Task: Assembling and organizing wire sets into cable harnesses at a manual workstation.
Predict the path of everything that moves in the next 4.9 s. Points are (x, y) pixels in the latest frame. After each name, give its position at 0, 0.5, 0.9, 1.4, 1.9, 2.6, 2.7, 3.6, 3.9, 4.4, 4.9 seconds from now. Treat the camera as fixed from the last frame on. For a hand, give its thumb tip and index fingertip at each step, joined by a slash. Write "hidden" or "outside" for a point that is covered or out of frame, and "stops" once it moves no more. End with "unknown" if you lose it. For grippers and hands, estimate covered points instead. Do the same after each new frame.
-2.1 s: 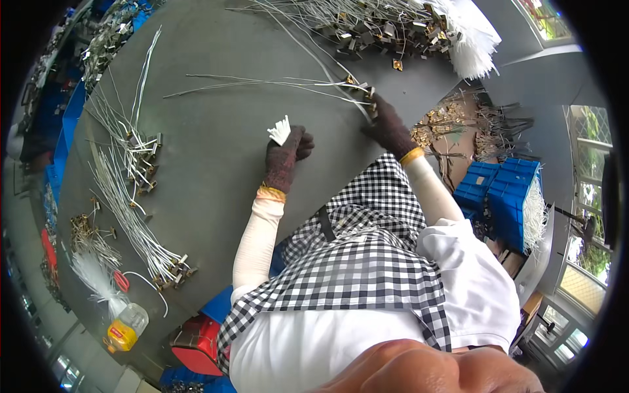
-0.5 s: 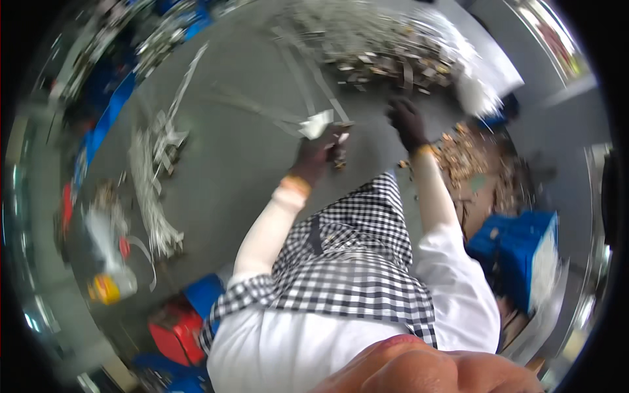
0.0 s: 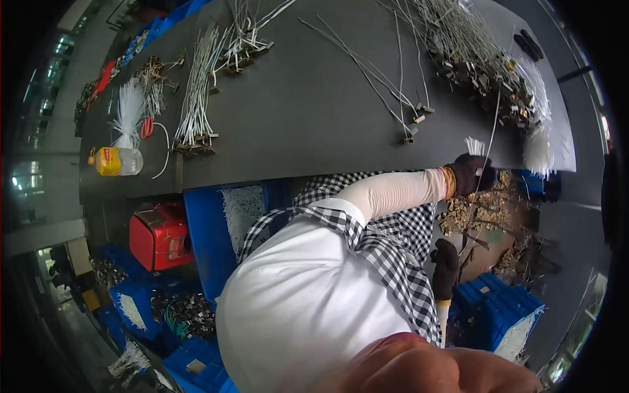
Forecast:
bundle of short white sleeves: (476, 149) (398, 55) (405, 53) (412, 113) (376, 93) (443, 110) (455, 120) (411, 66) (405, 58) (399, 57) (407, 73)
white wire with metal terminal: (484, 169) (430, 154) (435, 159) (424, 101) (411, 60) hidden hidden hidden hidden hidden hidden
white wire with metal terminal: hidden hidden hidden hidden hidden (465, 106) (471, 125) (430, 168) (428, 167) (430, 165) (431, 156)
left hand: (484, 154)/(486, 156) (420, 66)/(426, 62) (419, 59)/(426, 57) (424, 122)/(434, 123) (393, 99)/(396, 104) (454, 119)/(456, 123) (465, 131)/(467, 134) (425, 71)/(429, 72) (419, 60)/(423, 61) (412, 58)/(416, 57) (421, 78)/(427, 80)
right hand: (444, 248)/(442, 240) (419, 268)/(417, 263) (422, 275)/(419, 270) (420, 188)/(433, 170) (445, 116)/(461, 106) (455, 171)/(453, 165) (448, 192)/(444, 194) (426, 261)/(423, 260) (424, 270)/(420, 270) (425, 269)/(422, 266) (429, 243)/(425, 236)

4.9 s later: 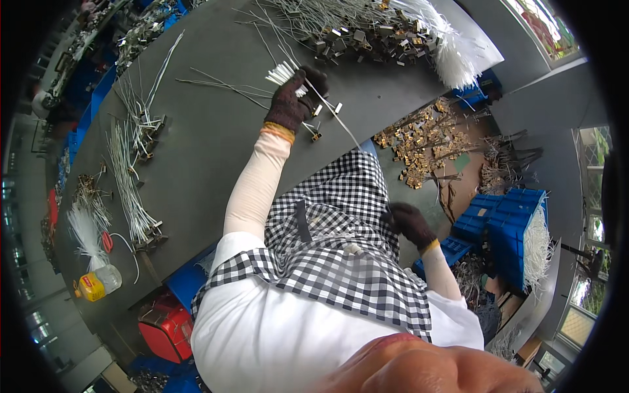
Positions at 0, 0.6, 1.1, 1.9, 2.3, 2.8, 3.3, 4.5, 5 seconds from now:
bundle of short white sleeves: (284, 76) (301, 124) (267, 99) (295, 99) (309, 88) (329, 86) (292, 64) (277, 99) (261, 90)
white wire with metal terminal: (350, 136) (277, 72) (259, 81) stops
white wire with metal terminal: hidden hidden hidden (299, 27) (319, 53) (378, 151) (364, 146) (282, 79) (273, 79)
left hand: (299, 73)/(306, 71) (317, 129)/(325, 121) (283, 99)/(285, 111) (312, 103)/(317, 103) (335, 100)/(335, 94) (354, 94)/(354, 90) (309, 59)/(316, 58) (303, 104)/(310, 98) (277, 91)/(278, 98)
right hand: (393, 213)/(387, 209) (331, 137)/(328, 133) (340, 77)/(345, 64) (323, 60)/(327, 53) (351, 104)/(353, 95) (419, 240)/(412, 233) (417, 250)/(410, 242) (330, 128)/(327, 116) (335, 90)/(339, 81)

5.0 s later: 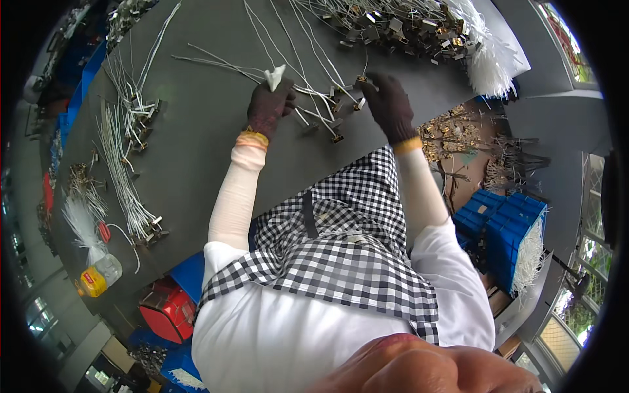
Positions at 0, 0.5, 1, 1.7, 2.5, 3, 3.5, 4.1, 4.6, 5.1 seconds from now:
bundle of short white sleeves: (275, 77) (366, 114) (360, 79) (337, 64) (306, 67) (322, 77) (329, 122) (328, 102) (312, 94) (387, 117)
white wire with metal terminal: (366, 49) (389, 99) (407, 173) (396, 175) (382, 166) (375, 169) (350, 97) (323, 66) hidden hidden
white wire with metal terminal: hidden hidden hidden hidden hidden hidden hidden hidden (370, 34) (408, 148)
left hand: (294, 80)/(294, 86) (382, 124)/(386, 125) (378, 90)/(384, 86) (356, 65)/(361, 62) (328, 68)/(334, 66) (342, 80)/(357, 80) (351, 135)/(353, 127) (352, 115)/(357, 116) (336, 104)/(343, 104) (403, 122)/(403, 120)
right hand: (363, 85)/(367, 75) (412, 145)/(409, 147) (418, 265)/(415, 265) (420, 266)/(417, 264) (426, 240)/(423, 240) (410, 230)/(406, 229) (374, 160)/(370, 149) (361, 134)/(364, 122) (393, 65)/(396, 59) (422, 234)/(421, 237)

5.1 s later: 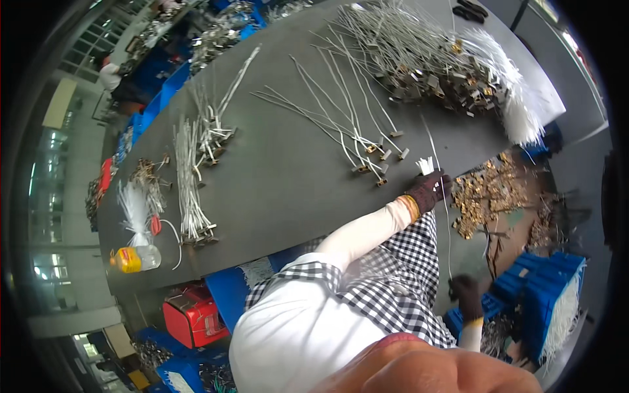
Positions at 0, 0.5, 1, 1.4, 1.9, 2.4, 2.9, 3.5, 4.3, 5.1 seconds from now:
bundle of short white sleeves: (427, 167) (365, 100) (374, 106) (392, 176) (348, 137) (331, 145) (410, 176) (384, 119) (394, 169) (336, 114)
white wire with metal terminal: (444, 196) (421, 191) (419, 189) (399, 129) (351, 116) hidden hidden hidden hidden hidden
white wire with metal terminal: hidden hidden hidden hidden hidden (382, 82) (437, 166) (419, 212) (403, 156) (362, 121)
left hand: (440, 171)/(441, 170) (383, 101)/(393, 100) (389, 108)/(399, 108) (406, 186)/(414, 183) (364, 145)/(369, 145) (349, 148)/(357, 148) (423, 186)/(430, 185) (403, 121)/(410, 120) (409, 175)/(423, 177) (352, 116)/(361, 112)
right hand: (453, 282)/(451, 285) (444, 299)/(443, 301) (443, 297)/(441, 298) (410, 199)/(409, 186) (390, 178)/(394, 164) (406, 115)/(406, 107) (452, 220)/(448, 221) (447, 310)/(444, 310) (441, 254)/(437, 246) (397, 198)/(398, 185)

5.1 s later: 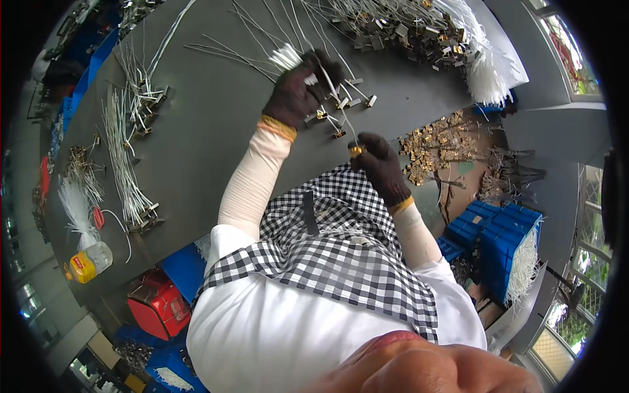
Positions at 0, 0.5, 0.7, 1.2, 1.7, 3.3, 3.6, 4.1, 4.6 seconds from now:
bundle of short white sleeves: (288, 59) (278, 85) (304, 82) (367, 106) (376, 106) (315, 32) (335, 58) (332, 108) (297, 87)
white wire with metal terminal: hidden hidden (344, 15) (387, 87) (394, 129) (375, 131) (368, 111) (324, 56) hidden
left hand: (308, 61)/(319, 58) (301, 93)/(305, 93) (325, 96)/(333, 98) (385, 118)/(385, 119) (391, 118)/(397, 118) (333, 28)/(344, 27) (355, 63)/(369, 64) (348, 113)/(354, 113) (319, 87)/(326, 89)
right hand: (360, 152)/(358, 137) (374, 75)/(382, 54) (370, 55)/(373, 44) (405, 120)/(398, 120) (412, 214)/(407, 216) (409, 228)/(407, 233) (402, 197)/(397, 198) (356, 125)/(352, 108) (356, 49)/(359, 40)

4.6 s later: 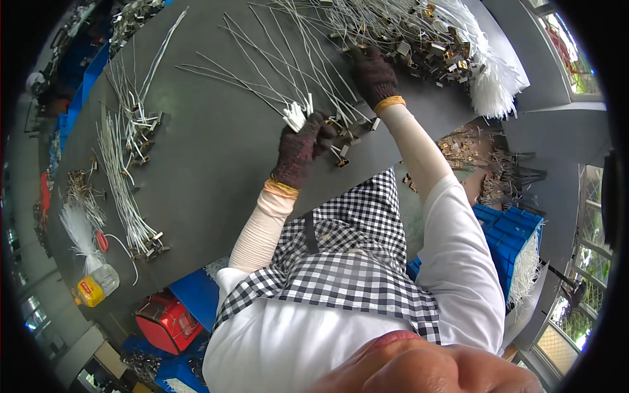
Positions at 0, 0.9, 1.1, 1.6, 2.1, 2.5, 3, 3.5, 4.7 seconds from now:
bundle of short white sleeves: (296, 116) (341, 87) (331, 83) (350, 105) (328, 126) (296, 116) (300, 129) (371, 133) (316, 90)
white wire with metal terminal: (324, 29) (402, 178) (396, 179) (390, 160) (340, 111) (311, 92) hidden hidden hidden
white wire with metal terminal: hidden hidden hidden hidden hidden hidden (351, 43) (401, 149) (385, 169)
left hand: (319, 116)/(326, 116) (363, 89)/(372, 86) (351, 81)/(363, 79) (373, 107)/(386, 109) (353, 131)/(370, 126) (319, 118)/(327, 119) (326, 135)/(336, 132) (391, 147)/(395, 141) (339, 86)/(347, 82)
right hand: (355, 66)/(358, 55) (423, 278)/(422, 269) (421, 274)/(419, 265) (411, 255)/(411, 244) (382, 194)/(381, 171) (375, 139)/(369, 125) (375, 83)/(375, 75) (425, 232)/(421, 237) (417, 248)/(415, 250)

